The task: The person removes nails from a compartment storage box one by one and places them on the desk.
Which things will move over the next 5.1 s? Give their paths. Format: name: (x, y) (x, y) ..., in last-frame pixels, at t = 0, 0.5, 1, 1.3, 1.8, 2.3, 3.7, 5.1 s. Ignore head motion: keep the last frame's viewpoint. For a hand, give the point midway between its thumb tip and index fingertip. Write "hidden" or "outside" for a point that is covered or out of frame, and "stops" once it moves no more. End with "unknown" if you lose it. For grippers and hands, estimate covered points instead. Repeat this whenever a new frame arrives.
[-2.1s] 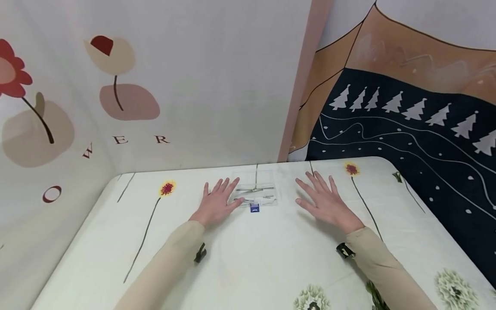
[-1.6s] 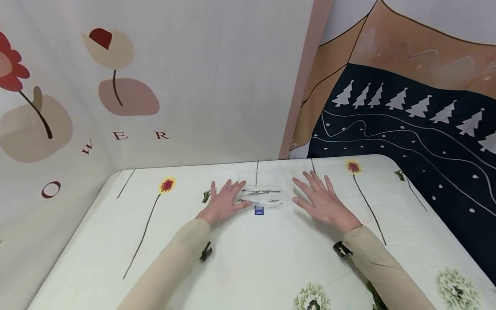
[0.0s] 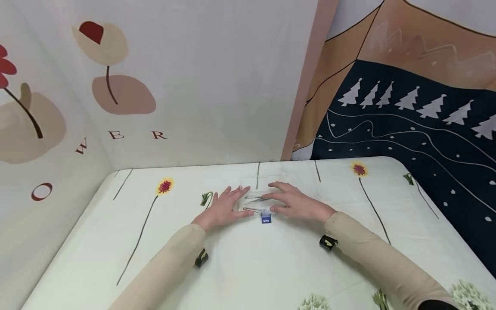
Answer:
long metal nail: hidden hidden hidden (258, 202) (256, 200) (256, 199) (288, 190) (310, 191)
right hand: (260, 203) (256, 203) (257, 203) (257, 203) (255, 202) (255, 200) (287, 187) (311, 188)

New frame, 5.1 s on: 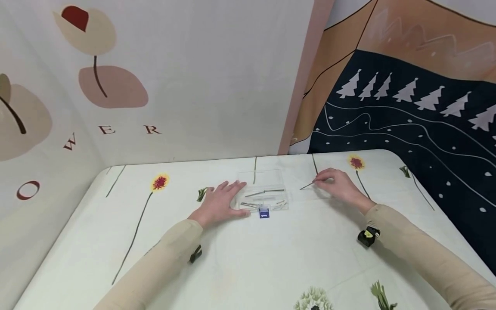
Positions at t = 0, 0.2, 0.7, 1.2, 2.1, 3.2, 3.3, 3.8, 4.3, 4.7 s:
right hand: (309, 182) (311, 181) (313, 182) (305, 185) (278, 187) (264, 197) (264, 198) (262, 201) (261, 198) (262, 196)

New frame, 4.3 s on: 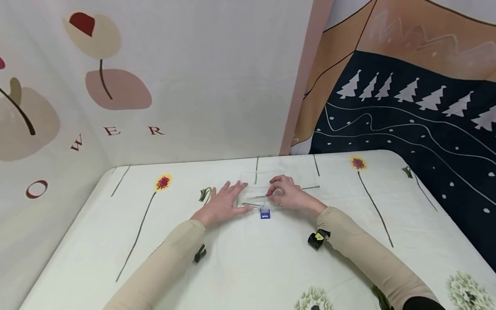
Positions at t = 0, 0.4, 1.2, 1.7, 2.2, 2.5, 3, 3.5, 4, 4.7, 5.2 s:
long metal nail: (261, 196) (264, 195) (274, 192) (286, 189) (302, 186) (311, 188) (317, 188) stops
right hand: (262, 198) (263, 196) (273, 191) (286, 188) (303, 185) (312, 184) (318, 184) (317, 186) (320, 181) (311, 178) (296, 179)

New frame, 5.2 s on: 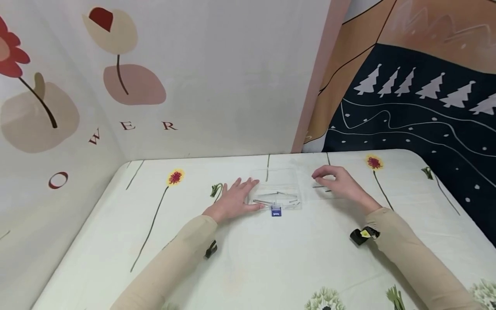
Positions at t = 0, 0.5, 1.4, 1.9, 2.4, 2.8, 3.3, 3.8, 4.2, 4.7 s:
right hand: (309, 178) (294, 180) (281, 191) (281, 197) (279, 198) (279, 198) (280, 199) (279, 199) (280, 196) (285, 196)

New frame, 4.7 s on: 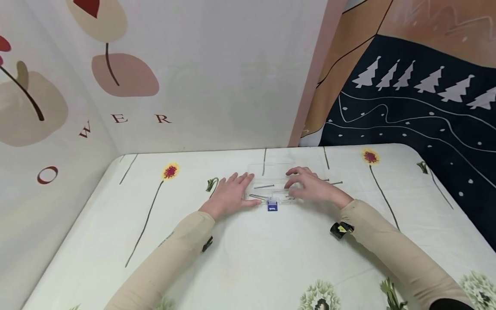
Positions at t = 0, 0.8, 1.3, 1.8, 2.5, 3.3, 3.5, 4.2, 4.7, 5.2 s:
long metal nail: (283, 189) (283, 189) (281, 189) (282, 188) (292, 186) (317, 180) (319, 180) (332, 177) (318, 185) (318, 185)
right hand: (281, 191) (283, 192) (281, 192) (282, 190) (293, 183) (316, 176) (319, 175) (329, 172) (321, 175) (312, 176)

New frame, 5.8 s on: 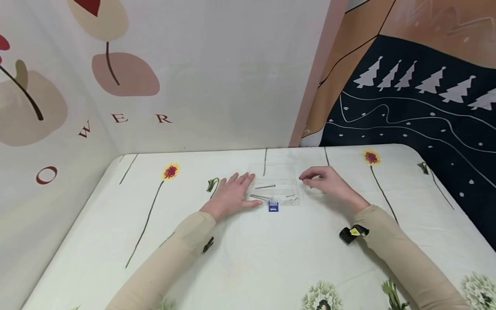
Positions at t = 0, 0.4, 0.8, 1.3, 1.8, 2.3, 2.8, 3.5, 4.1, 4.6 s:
long metal nail: (265, 187) (265, 187) (265, 187) (265, 187) (267, 187) (267, 188) (267, 188) (268, 188) (271, 190) (279, 185)
right hand: (296, 180) (286, 180) (277, 183) (269, 184) (270, 186) (269, 186) (270, 187) (271, 187) (271, 188) (279, 181)

